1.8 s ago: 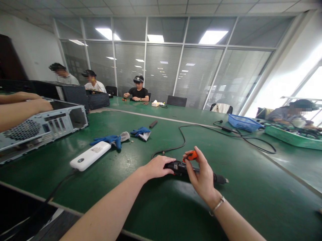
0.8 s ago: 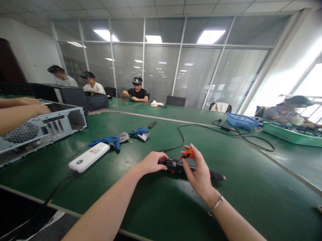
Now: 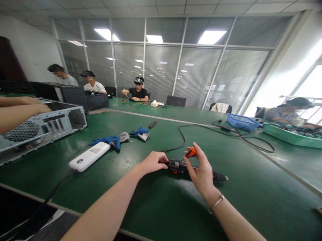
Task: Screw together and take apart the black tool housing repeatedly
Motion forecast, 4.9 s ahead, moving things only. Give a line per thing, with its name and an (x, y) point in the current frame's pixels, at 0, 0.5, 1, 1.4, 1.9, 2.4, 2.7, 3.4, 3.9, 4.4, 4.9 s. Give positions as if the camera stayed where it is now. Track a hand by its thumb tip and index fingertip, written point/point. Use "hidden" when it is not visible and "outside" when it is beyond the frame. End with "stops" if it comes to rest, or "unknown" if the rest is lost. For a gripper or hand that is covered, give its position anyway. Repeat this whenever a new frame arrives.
orange and black screwdriver: (190, 153) (192, 160) (185, 162) (181, 160) (179, 159) (176, 161) stops
black corded electric tool body: (190, 170) (192, 171) (195, 172) (196, 172) (197, 172) (197, 173) stops
right hand: (188, 158)/(194, 143) (188, 166)/(202, 156) (183, 167)/(190, 156) (180, 165)/(183, 153) (179, 164)/(181, 150) (179, 166)/(177, 154) (178, 165)/(176, 153) stops

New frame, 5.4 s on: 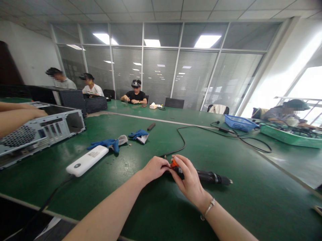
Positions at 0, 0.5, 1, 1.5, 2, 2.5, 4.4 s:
orange and black screwdriver: (174, 164) (176, 166) (175, 165) (182, 167) (174, 159) (171, 159) (179, 188)
black corded electric tool body: (199, 176) (200, 177) (199, 176) (197, 175) (195, 174) (191, 175) hidden
left hand: (170, 169)/(171, 171) (169, 169)/(172, 171) (169, 169)/(172, 171) (172, 174)/(175, 167) (168, 164)/(176, 155) (171, 165)/(171, 160) (177, 194)/(179, 189)
right hand: (175, 170)/(174, 158) (176, 170)/(175, 160) (178, 170)/(175, 159) (184, 173)/(191, 165) (179, 166)/(182, 151) (185, 173)/(183, 161) unknown

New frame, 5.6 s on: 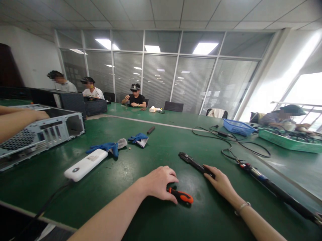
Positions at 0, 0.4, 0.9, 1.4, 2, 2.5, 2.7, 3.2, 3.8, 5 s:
black corded electric tool body: (274, 189) (274, 189) (255, 180) (243, 175) (185, 168) (183, 168) (183, 168) (183, 169) (184, 173) (182, 172)
black housing cover: (197, 165) (180, 180) (180, 181) (180, 181) (180, 182) (179, 178) (179, 174) (176, 164) (177, 169) (176, 167)
left hand: (180, 209)/(182, 184) (173, 185)/(172, 170) (172, 186)/(170, 178) (172, 187)/(169, 178) (173, 188)/(171, 178) (172, 185)/(173, 171) (172, 179)/(175, 166) (166, 168)/(169, 156) (170, 176)/(171, 161) (165, 175)/(169, 161)
right hand: (206, 173)/(204, 166) (189, 186)/(183, 177) unknown

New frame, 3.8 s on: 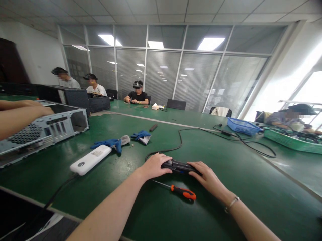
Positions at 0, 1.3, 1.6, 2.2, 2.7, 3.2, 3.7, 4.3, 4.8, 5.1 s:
left hand: (172, 173)/(173, 159) (167, 172)/(172, 158) (166, 173)/(171, 161) (166, 167)/(172, 156) (167, 169)/(173, 158) (167, 167)/(172, 156) (166, 170)/(171, 159) (166, 168)/(171, 157) (166, 170)/(170, 160) (170, 170)/(172, 161)
right hand: (191, 172)/(187, 164) (189, 171)/(186, 163) (189, 173)/(185, 164) (188, 171)/(184, 163) (191, 171)/(187, 163) (190, 170)/(186, 162) (190, 171)/(186, 163) (189, 172)/(185, 163) (187, 171)/(185, 163) (186, 196)/(186, 194)

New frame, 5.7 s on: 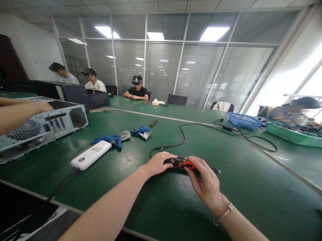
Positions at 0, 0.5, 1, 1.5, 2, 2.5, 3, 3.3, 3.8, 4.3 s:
orange and black screwdriver: (186, 164) (184, 165) (183, 165) (184, 165) (183, 164) (182, 165) (187, 166) (185, 165) (190, 163) (198, 157)
black corded electric tool body: (190, 166) (191, 167) (190, 167) (191, 167) (191, 167) (190, 167) (192, 170) stops
black housing cover: (179, 161) (177, 162) (177, 163) (177, 163) (177, 163) (176, 162) (178, 165) (177, 165) (180, 169) (184, 168)
left hand: (173, 168)/(178, 158) (173, 168)/(178, 159) (174, 167)/(178, 159) (173, 168)/(177, 158) (173, 168)/(178, 159) (173, 167)/(178, 158) (175, 171)/(179, 160) (174, 172)/(179, 162) (175, 174)/(181, 164) (175, 174)/(180, 163)
right hand: (189, 170)/(189, 159) (186, 170)/(181, 158) (183, 171)/(181, 159) (185, 170)/(182, 160) (184, 171)/(182, 159) (183, 170)/(183, 159) (185, 169)/(186, 158) (185, 169)/(185, 160) (188, 170)/(192, 156) (195, 163)/(206, 150)

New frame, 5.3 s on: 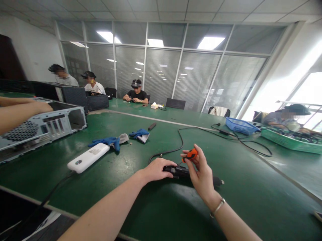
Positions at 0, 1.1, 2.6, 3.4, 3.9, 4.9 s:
orange and black screwdriver: (189, 156) (181, 152) (189, 157) (173, 165) (171, 161) (175, 164)
black corded electric tool body: (189, 175) (192, 174) (188, 176) (195, 178) stops
left hand: (174, 178)/(178, 166) (173, 177)/(178, 166) (167, 179)/(171, 169) (170, 176)/(167, 172) stops
right hand: (189, 162)/(195, 146) (185, 157)/(183, 142) (187, 163)/(193, 148) (173, 168)/(171, 158) (175, 168)/(172, 157) (174, 169)/(173, 159)

